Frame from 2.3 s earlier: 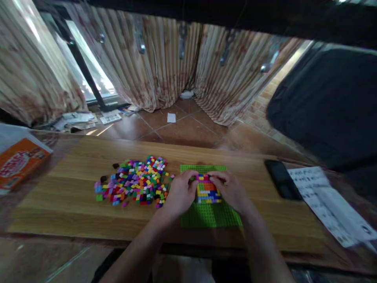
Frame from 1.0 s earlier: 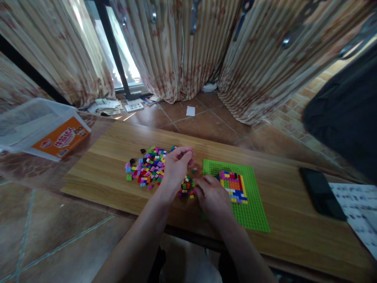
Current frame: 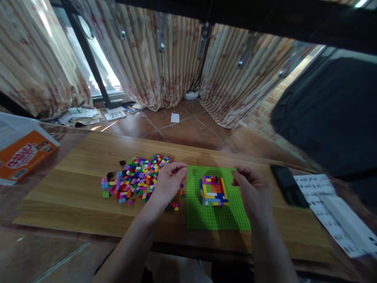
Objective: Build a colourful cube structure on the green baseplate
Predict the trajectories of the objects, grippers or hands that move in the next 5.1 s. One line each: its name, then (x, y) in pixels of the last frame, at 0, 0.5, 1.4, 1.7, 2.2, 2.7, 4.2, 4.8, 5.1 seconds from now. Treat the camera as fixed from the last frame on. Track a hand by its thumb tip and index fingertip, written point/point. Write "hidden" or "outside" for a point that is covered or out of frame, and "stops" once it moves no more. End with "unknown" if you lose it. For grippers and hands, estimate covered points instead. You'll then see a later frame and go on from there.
small lime green brick: (234, 170) (225, 174) (217, 176) (217, 177) stops
left hand: (188, 169)/(190, 168) (195, 173)/(196, 173) (196, 175)/(197, 175) (197, 176)/(198, 175) (200, 180)/(203, 180) (188, 170)/(191, 169) (156, 157)/(156, 155) stops
right hand: (233, 171)/(233, 169) (227, 177)/(222, 173) (219, 179)/(216, 176) (219, 179)/(215, 177) (219, 180)/(214, 178) (243, 168)/(238, 167) (166, 195)/(162, 195) (164, 197)/(161, 197) (164, 203)/(162, 199)

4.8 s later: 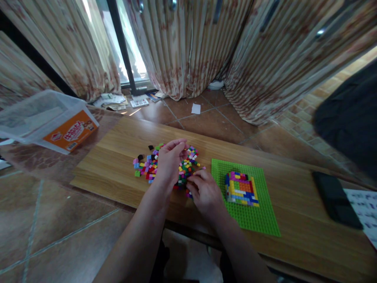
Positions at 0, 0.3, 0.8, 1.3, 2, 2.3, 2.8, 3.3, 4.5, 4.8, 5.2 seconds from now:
small yellow brick: hidden hidden hidden hidden hidden (199, 172) (269, 173) (256, 175) (257, 173) (251, 174) (251, 175)
left hand: (188, 144)/(187, 142) (189, 144)/(187, 142) (189, 145)/(189, 143) (193, 146)/(191, 143) (195, 146)/(193, 145) (200, 148)/(196, 145) (212, 152)/(206, 149) (217, 155)/(211, 152) stops
right hand: (189, 184)/(185, 183) (188, 190)/(186, 186) (190, 188)/(188, 188) (193, 184)/(186, 184) (194, 187)/(189, 185) (202, 179)/(192, 176) (264, 175)/(262, 167) (256, 178)/(250, 171) (256, 174)/(251, 175) stops

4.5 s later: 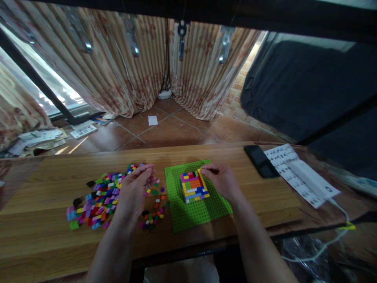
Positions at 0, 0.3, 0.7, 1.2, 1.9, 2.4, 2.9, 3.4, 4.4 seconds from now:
green baseplate with colourful brick structure: (196, 193) (196, 193) (196, 193) (196, 193) (189, 199) (188, 199) (189, 199) (189, 198) (193, 196)
small yellow brick: (202, 169) (199, 171) (198, 172) (196, 173) (189, 175) (188, 176) (188, 176) (190, 175) (198, 176)
left hand: (156, 170)/(153, 167) (156, 170)/(153, 167) (156, 170)/(154, 167) (157, 170)/(154, 167) (158, 170)/(157, 168) (183, 183)/(189, 179) (184, 183)/(189, 180) (184, 183)/(189, 179) (184, 176)/(178, 172)
right hand: (201, 171)/(199, 172) (200, 172)/(198, 172) (200, 173)/(198, 173) (198, 173)/(197, 173) (190, 175)/(189, 174) (189, 176)/(190, 175) (190, 176)/(190, 176) (195, 170)/(190, 169) (201, 164)/(196, 173)

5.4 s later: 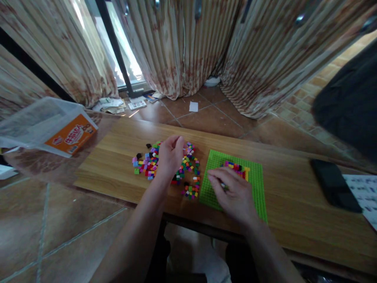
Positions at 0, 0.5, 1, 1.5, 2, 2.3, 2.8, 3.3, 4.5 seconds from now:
small black brick: hidden hidden hidden (221, 161) (231, 158) (231, 159) (268, 156) (265, 163) (255, 169)
left hand: (184, 137)/(187, 144) (179, 142)/(182, 140) (182, 144)/(185, 142) (199, 150)/(200, 147) (226, 162)/(228, 162) (226, 163)/(229, 164) (203, 164)/(205, 169) (200, 162)/(204, 165) (224, 169)/(228, 162)
right hand: (213, 176)/(206, 175) (185, 187)/(184, 184) (185, 184)/(182, 180) (223, 162)/(223, 160) (235, 160)/(233, 160) (229, 162)/(228, 161) (266, 159)/(266, 159) (263, 163)/(262, 164) (256, 168)/(253, 172)

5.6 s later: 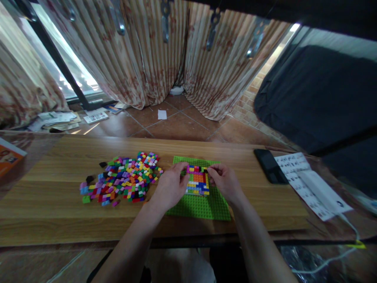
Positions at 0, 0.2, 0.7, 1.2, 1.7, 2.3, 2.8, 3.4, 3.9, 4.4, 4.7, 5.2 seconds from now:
left hand: (187, 175)/(190, 168) (187, 176)/(190, 168) (183, 173)/(189, 167) (179, 175)/(185, 170) (156, 162)/(161, 159) (132, 156)/(134, 152) (134, 157)/(138, 153) (126, 156)/(129, 152) (108, 154)/(111, 151) (1, 175)/outside (11, 181)/outside (13, 184)/outside
right hand: (206, 169)/(207, 172) (207, 168)/(207, 172) (210, 168)/(210, 173) (211, 167)/(208, 168) (162, 217)/(159, 203) (155, 196)/(150, 191) (162, 185)/(156, 183) (151, 175)/(146, 172) (149, 174)/(146, 175) (121, 170)/(120, 173) (96, 169)/(94, 173) (109, 177)/(107, 178)

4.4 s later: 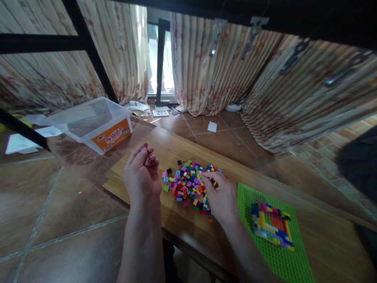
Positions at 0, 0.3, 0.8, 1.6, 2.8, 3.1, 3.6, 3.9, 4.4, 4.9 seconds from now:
left hand: (149, 150)/(146, 146) (145, 154)/(140, 151) (144, 156)/(139, 151) (146, 156)/(142, 151) stops
right hand: (205, 177)/(200, 177) (179, 163)/(175, 165) (183, 174)/(180, 173) (179, 179)/(177, 178) (178, 170)/(176, 168) (170, 181)/(172, 181) (195, 188)/(195, 189) (164, 182)/(169, 182) (184, 191)/(185, 187) (165, 186)/(164, 187)

